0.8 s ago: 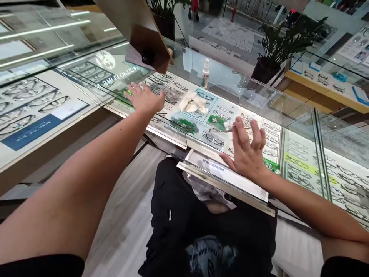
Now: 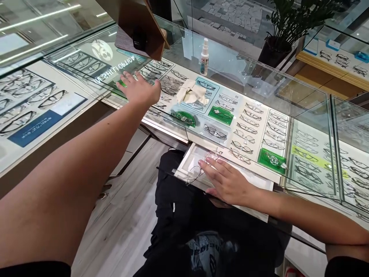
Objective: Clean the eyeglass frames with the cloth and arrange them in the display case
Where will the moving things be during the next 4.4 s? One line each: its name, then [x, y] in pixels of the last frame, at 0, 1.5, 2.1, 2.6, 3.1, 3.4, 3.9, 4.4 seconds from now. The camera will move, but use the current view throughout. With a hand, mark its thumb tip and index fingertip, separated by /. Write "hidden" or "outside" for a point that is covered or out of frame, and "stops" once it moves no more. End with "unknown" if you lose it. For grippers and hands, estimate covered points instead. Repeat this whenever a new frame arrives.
thin metal eyeglasses: [195, 171] [226, 98] [226, 101] [224, 99] [227, 105] stops
right hand: [205, 189]/[198, 169] [223, 90]/[231, 91] [221, 93]/[228, 95] [222, 93]/[228, 94] [211, 84]/[212, 84] [203, 104]/[199, 101] [198, 150]/[189, 143] [242, 201]/[239, 177]

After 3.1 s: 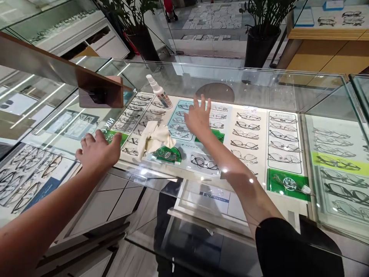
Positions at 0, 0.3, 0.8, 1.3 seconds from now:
right hand: [185, 110]/[189, 107] [179, 138]/[177, 134] [185, 198]/[173, 189] outside/[232, 257]

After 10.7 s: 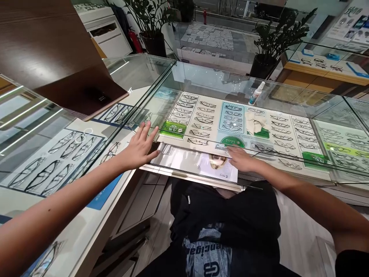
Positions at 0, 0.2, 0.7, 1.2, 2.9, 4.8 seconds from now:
thin-rimmed eyeglasses with tag: [226, 150] [210, 161] [216, 131] [215, 132] [215, 132] hidden
right hand: [228, 160]/[223, 149] [222, 177]/[213, 160] [218, 144]/[218, 131] [231, 160]/[232, 157] unknown

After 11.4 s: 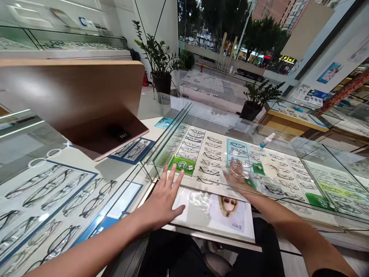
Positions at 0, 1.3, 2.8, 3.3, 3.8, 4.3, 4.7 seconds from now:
thin-rimmed eyeglasses with tag: hidden hidden hidden hidden hidden [234, 170] [242, 139]

